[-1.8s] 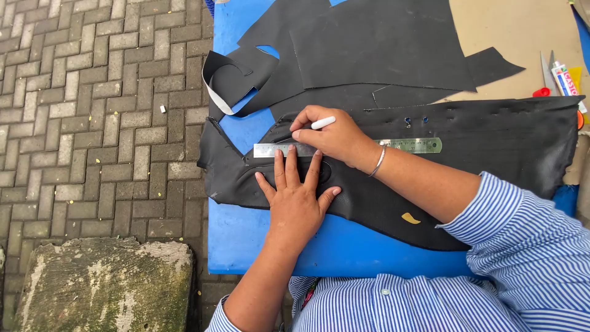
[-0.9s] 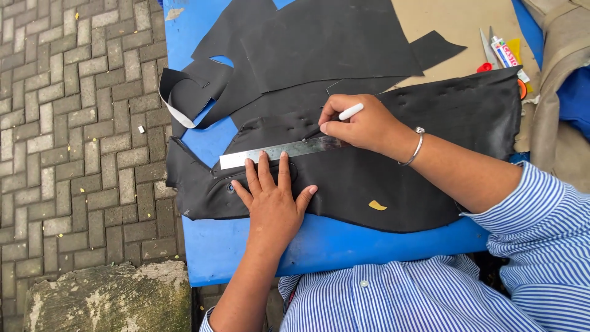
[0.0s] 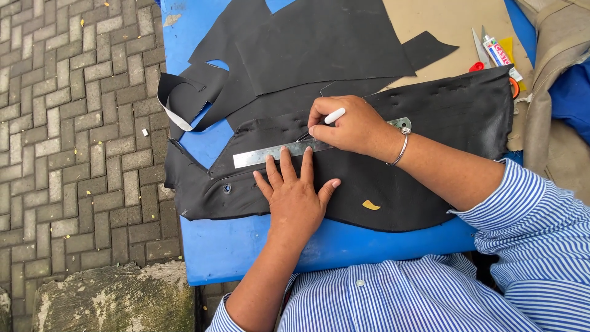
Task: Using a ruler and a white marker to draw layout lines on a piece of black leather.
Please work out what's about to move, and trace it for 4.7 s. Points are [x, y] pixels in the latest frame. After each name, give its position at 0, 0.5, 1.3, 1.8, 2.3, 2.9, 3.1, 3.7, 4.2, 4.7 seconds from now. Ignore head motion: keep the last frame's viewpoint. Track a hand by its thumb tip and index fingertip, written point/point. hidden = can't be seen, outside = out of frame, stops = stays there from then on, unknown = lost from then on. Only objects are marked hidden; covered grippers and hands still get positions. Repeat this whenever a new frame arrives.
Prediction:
steel ruler: [322, 144] [320, 144] [348, 142] [364, 137] [367, 137] [367, 136] [366, 136] [372, 136] [388, 135] [388, 134]
black marker with white cap: [322, 124] [366, 118] [400, 112] [401, 113] [407, 112] [411, 113] [431, 110] [486, 102] [486, 104] [496, 103]
left hand: [338, 181]/[307, 152] [338, 182]/[307, 152] [363, 182]/[333, 149] [379, 174]/[348, 142] [378, 173]/[350, 142] [379, 174]/[351, 141] [380, 174]/[352, 141] [386, 176]/[356, 142] [403, 173]/[371, 140] [403, 171]/[371, 138]
right hand: [314, 130]/[315, 128] [355, 123]/[358, 119] [392, 115]/[394, 115] [394, 116]/[397, 117] [400, 114]/[401, 115] [402, 115]/[405, 116] [419, 113]/[422, 113] [473, 104]/[473, 101] [473, 107]/[475, 105] [482, 107]/[484, 103]

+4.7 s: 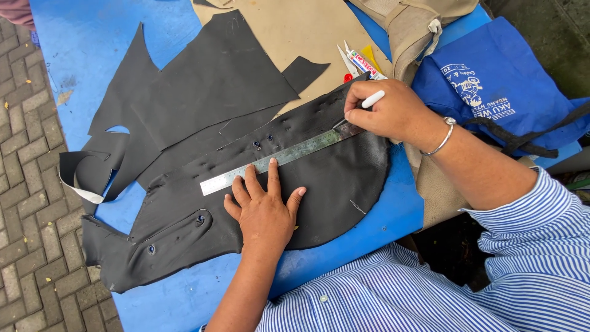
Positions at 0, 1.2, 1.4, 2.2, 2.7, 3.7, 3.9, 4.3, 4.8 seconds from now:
steel ruler: [283, 157] [210, 206] [204, 213] [201, 215] [200, 215] [214, 210] [216, 209] [220, 207] [224, 205]
black marker with white cap: [358, 109] [244, 191] [194, 199] [132, 225] [182, 201] [239, 180] stops
left hand: [304, 187]/[272, 163] [227, 235]/[200, 209] [219, 243]/[196, 218] [217, 246]/[193, 223] [220, 245]/[192, 221] [249, 234]/[220, 208] [254, 230]/[215, 205] [264, 229]/[224, 205] [272, 226]/[231, 202]
right hand: [347, 114]/[349, 110] [238, 198]/[225, 183] [184, 205]/[180, 191] [129, 234]/[123, 227] [177, 211]/[174, 205] [233, 184]/[232, 182] stops

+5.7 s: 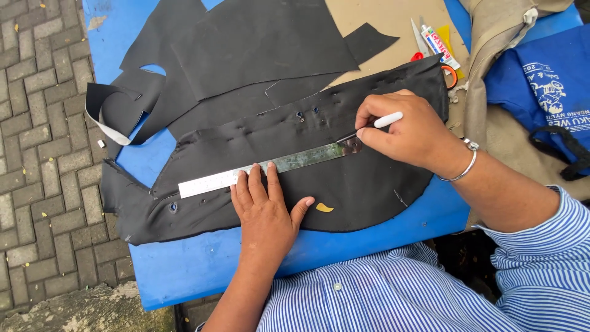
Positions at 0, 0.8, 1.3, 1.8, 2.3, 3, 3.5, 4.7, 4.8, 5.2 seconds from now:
steel ruler: [271, 167] [308, 157] [314, 155] [328, 153] [339, 150] [307, 154] [240, 162] [233, 163] stops
black marker with white cap: [369, 128] [373, 127] [433, 110] [436, 112] [447, 112] [422, 105] [219, 139] [208, 151] [228, 145] [293, 133]
left hand: [313, 198]/[271, 165] [352, 193]/[314, 154] [352, 192]/[314, 154] [365, 193]/[328, 152] [375, 190]/[338, 149] [335, 191]/[303, 152] [268, 198]/[236, 161] [250, 207]/[209, 178] [249, 206]/[209, 178] [250, 205]/[214, 175]
right hand: [360, 129]/[363, 127] [365, 130]/[368, 128] [422, 111]/[422, 109] [425, 113]/[429, 110] [434, 114]/[439, 109] [415, 108]/[412, 103] [212, 145]/[208, 133] [198, 162]/[195, 155] [218, 155]/[214, 149] [283, 140]/[281, 133]

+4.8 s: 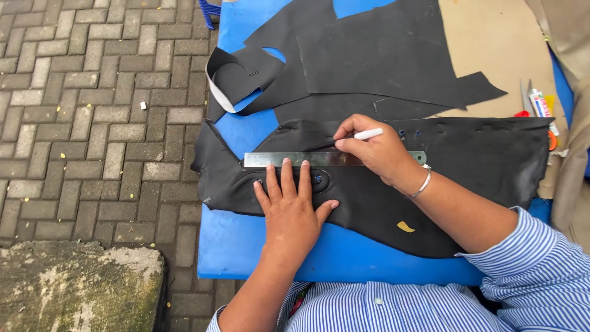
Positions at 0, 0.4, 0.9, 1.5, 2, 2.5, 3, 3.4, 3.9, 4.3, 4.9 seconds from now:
steel ruler: [336, 159] [336, 158] [337, 159] [339, 159] [341, 158] [340, 158] [344, 157] [343, 156] [355, 158] stops
black marker with white cap: [350, 140] [413, 147] [406, 148] [446, 145] [459, 145] [447, 161] [477, 155] [483, 149] [483, 141] [483, 146] [502, 145]
left hand: [338, 203]/[304, 165] [337, 203]/[311, 164] [347, 194]/[323, 160] [363, 194]/[337, 158] [376, 193]/[350, 158] [396, 195]/[368, 157] [404, 194]/[381, 160] [400, 198]/[384, 160] [433, 210]/[409, 162] [409, 212]/[386, 165] [411, 206]/[393, 160]
right hand: [336, 146]/[335, 139] [402, 151]/[401, 144] [398, 149]/[397, 144] [432, 147]/[432, 143] [444, 147]/[444, 143] [432, 157]/[437, 156] [454, 149]/[451, 138] [452, 143]/[451, 139] [455, 141]/[453, 134] [455, 145]/[452, 139] [470, 143]/[465, 138]

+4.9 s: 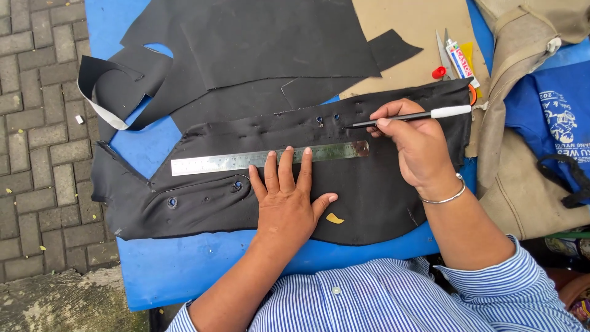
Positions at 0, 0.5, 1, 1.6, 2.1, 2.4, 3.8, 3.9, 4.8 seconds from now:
steel ruler: [271, 159] [270, 159] [270, 158] [271, 158] [270, 158] hidden [278, 156] [280, 155] [305, 151]
black marker with white cap: [410, 117] [390, 128] [393, 129] [381, 132] [377, 133] [395, 128] [391, 123] stops
right hand: [379, 120]/[375, 114] [360, 130]/[359, 121] [364, 129]/[362, 122] [352, 133]/[352, 127] [352, 133]/[351, 129] [368, 128]/[368, 125] stops

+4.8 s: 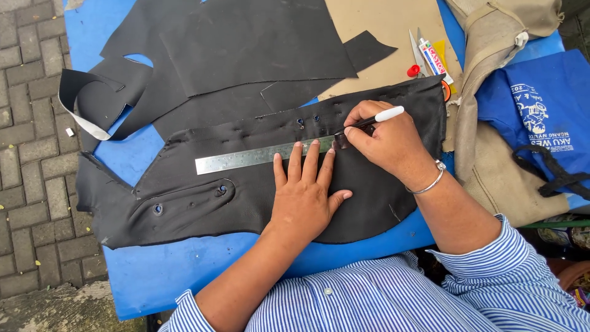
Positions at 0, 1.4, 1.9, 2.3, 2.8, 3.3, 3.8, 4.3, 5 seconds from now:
steel ruler: [288, 151] [311, 148] [313, 148] [312, 148] [256, 145] [249, 149] [247, 148] [247, 148] [251, 146]
black marker with white cap: [369, 122] [414, 113] [441, 105] [453, 105] [367, 110] [220, 134] [192, 141] [190, 142] [241, 132]
left hand: [351, 193]/[331, 153] [379, 194]/[357, 148] [378, 193]/[357, 149] [371, 196]/[351, 150] [306, 188]/[282, 142] [262, 194]/[231, 158] [261, 189]/[230, 156] stops
right hand: [348, 128]/[350, 127] [391, 117]/[392, 117] [415, 114]/[416, 109] [419, 111]/[420, 103] [340, 118]/[336, 106] [207, 141]/[199, 130] [179, 147]/[169, 140] [176, 151]/[168, 143] [227, 142]/[221, 134]

